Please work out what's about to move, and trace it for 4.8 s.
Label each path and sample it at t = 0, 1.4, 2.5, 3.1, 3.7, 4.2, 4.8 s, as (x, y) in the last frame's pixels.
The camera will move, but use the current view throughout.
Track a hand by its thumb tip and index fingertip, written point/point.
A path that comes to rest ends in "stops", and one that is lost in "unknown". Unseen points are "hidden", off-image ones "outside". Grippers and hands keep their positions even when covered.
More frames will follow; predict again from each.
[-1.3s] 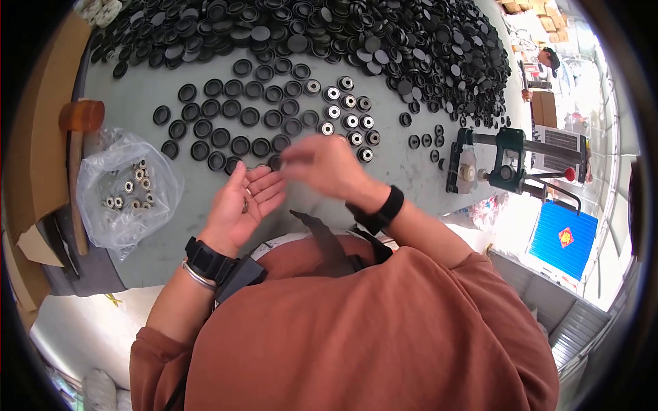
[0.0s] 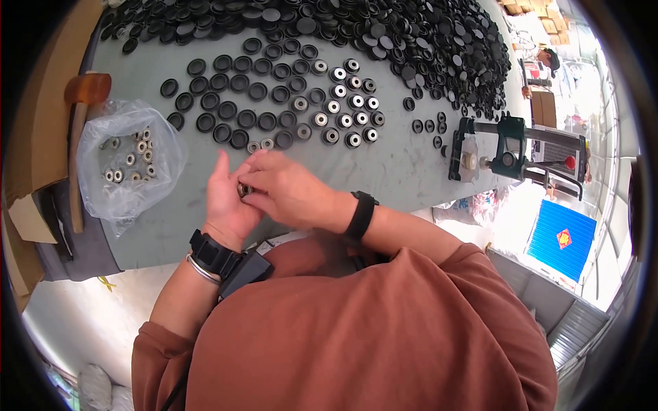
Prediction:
clear plastic bag: (131, 166) (131, 166) (113, 166) (135, 167) (122, 177) stops
handful of metal bearings: hidden hidden hidden hidden (129, 174) (162, 184) (200, 192)
left hand: (225, 150)/(268, 149) (144, 167)/(134, 127) (134, 128)/(118, 116) (143, 146)/(142, 147) (117, 151)/(126, 154) (142, 145)/(158, 145) (187, 159)/(199, 163)
right hand: (254, 199)/(244, 183) (273, 130)/(273, 108) (158, 179)/(178, 173) (226, 182)/(235, 178) (246, 168)/(250, 172) (179, 204)/(169, 181) (286, 129)/(287, 116)

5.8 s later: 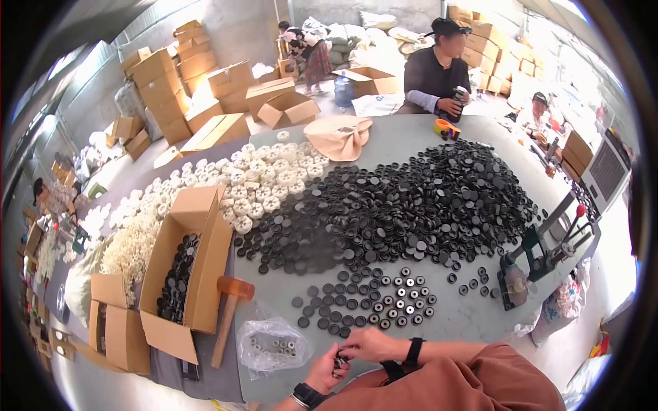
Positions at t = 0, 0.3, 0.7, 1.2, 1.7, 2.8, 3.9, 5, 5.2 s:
handful of metal bearings: (339, 361) (343, 361) (346, 373) (345, 379) (340, 378) hidden hidden hidden (322, 362)
left hand: (333, 344)/(344, 350) (341, 346)/(352, 350) (344, 356)/(355, 362) (345, 362)/(354, 366) (339, 360)/(350, 362) (333, 350)/(328, 352) (330, 352)/(327, 352) (328, 356)/(317, 341) (325, 356)/(321, 349)
right hand: (348, 351)/(346, 344) (352, 357)/(347, 351) (367, 355)/(364, 348) (377, 332)/(376, 327) (373, 333)/(372, 328) (364, 322)/(367, 316) (370, 301)/(370, 296) (329, 354)/(326, 349) (362, 313)/(360, 305)

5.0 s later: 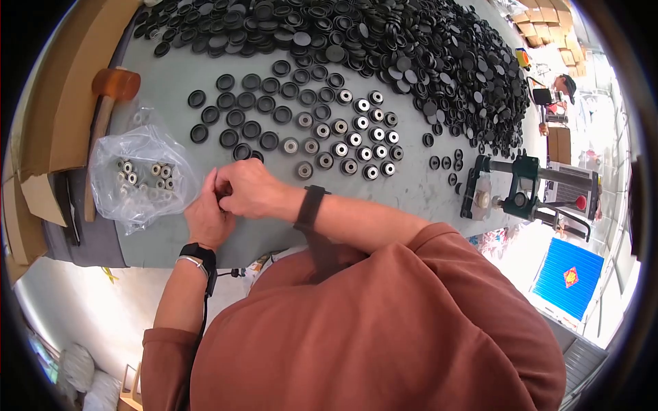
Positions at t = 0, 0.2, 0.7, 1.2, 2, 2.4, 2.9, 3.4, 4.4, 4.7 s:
handful of metal bearings: hidden (219, 208) (220, 208) (218, 207) (218, 202) (217, 204) (213, 210) hidden hidden (246, 210)
left hand: (229, 197)/(215, 172) (225, 197)/(220, 186) (228, 196)/(222, 188) (228, 196)/(215, 183) (227, 194)/(219, 188) (225, 195)/(218, 187) (220, 199)/(209, 178) (236, 193)/(238, 176) (222, 191)/(220, 194) (233, 177)/(261, 183)
right hand: (229, 197)/(227, 188) (294, 139)/(293, 124) (320, 117)/(320, 107) (310, 123)/(307, 110) (322, 104)/(327, 94) (322, 101)/(329, 90) (226, 198)/(224, 189) (247, 211)/(242, 199) (326, 92)/(330, 78) (257, 202)/(247, 189)

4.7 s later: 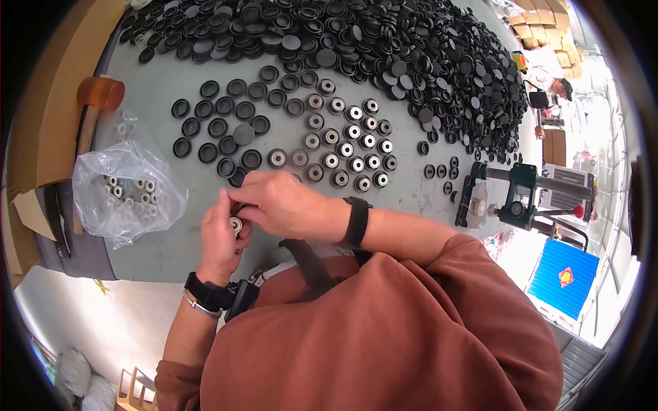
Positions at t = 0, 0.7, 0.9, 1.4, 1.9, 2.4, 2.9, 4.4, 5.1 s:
small metal bearing: hidden (315, 73) (311, 75) (318, 92) stops
left hand: (221, 189)/(251, 195) (204, 217)/(203, 215) (205, 218)/(204, 218) (201, 205)/(209, 210) (211, 194)/(233, 196) (198, 205)/(202, 221) (209, 197)/(216, 209) (221, 211)/(215, 224) (207, 187)/(247, 189)
right hand: (246, 217)/(235, 202) (315, 80)/(316, 61) (311, 82)/(312, 62) (310, 103)/(308, 94) (240, 242)/(231, 235) (304, 112)/(307, 92) (298, 116)/(295, 100) (299, 87)/(298, 75) (271, 215)/(262, 207)

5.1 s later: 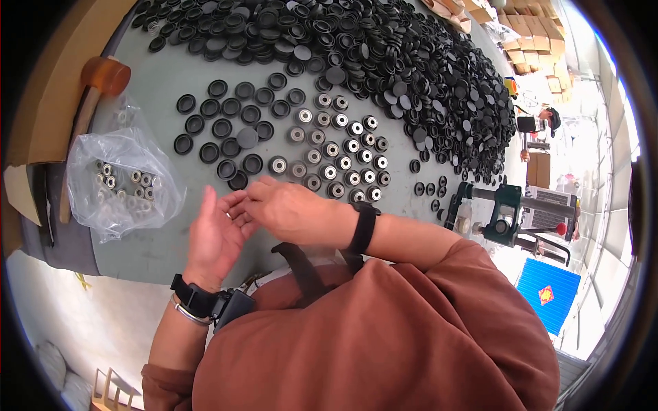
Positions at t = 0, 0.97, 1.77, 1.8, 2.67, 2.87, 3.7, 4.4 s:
clear plastic bag: (124, 182) (124, 182) (110, 180) (103, 184) (146, 167) (148, 164) (118, 159) (133, 172)
left hand: (206, 187)/(245, 193) (203, 222)/(232, 228) (110, 232)/(108, 217) (111, 231)/(109, 217) (129, 227)/(122, 224) (125, 217)/(121, 214) (91, 228)/(91, 228) (178, 207)/(198, 188)
right hand: (267, 221)/(259, 212) (300, 99)/(300, 94) (142, 157)/(146, 123) (130, 175)/(126, 142) (146, 203)/(131, 178) (148, 202)/(123, 194) (106, 173)/(109, 170) (193, 258)/(182, 251)

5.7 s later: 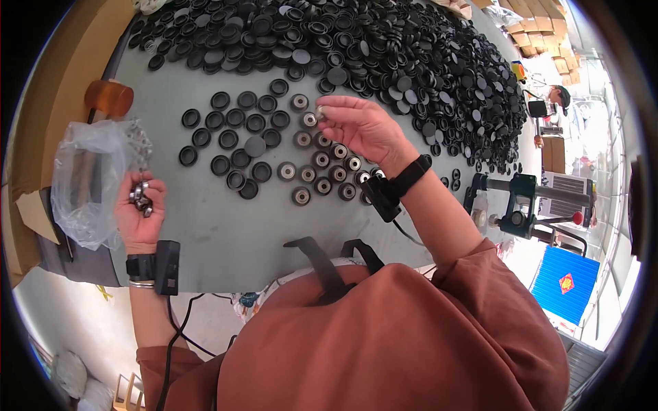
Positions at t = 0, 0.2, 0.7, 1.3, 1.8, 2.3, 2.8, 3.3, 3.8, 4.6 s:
handful of metal bearings: (141, 198) (165, 213) (209, 242) (210, 242) (210, 238) (235, 223) (238, 234) (238, 239) (239, 240) (244, 233)
small metal bearing: (321, 112) (340, 96) (316, 103) stops
small metal bearing: hidden hidden hidden hidden hidden hidden (291, 99) (311, 80) (297, 86) (290, 91)
left hand: (132, 176)/(137, 178) (150, 189)/(159, 196) (197, 214)/(209, 228) (195, 216)/(208, 231) (194, 216)/(208, 227) (217, 203)/(237, 191) (224, 209)/(237, 214) (230, 214)/(243, 224) (227, 209)/(244, 218) (227, 199)/(249, 212)
right hand: (327, 109)/(318, 105) (340, 100)/(337, 92) (328, 105)/(320, 101) (325, 111)/(320, 94) (329, 130)/(325, 117) (257, 222)/(249, 211) (292, 116)/(288, 95) (314, 92)/(308, 81) (303, 88)/(303, 83) (256, 229)/(253, 225)

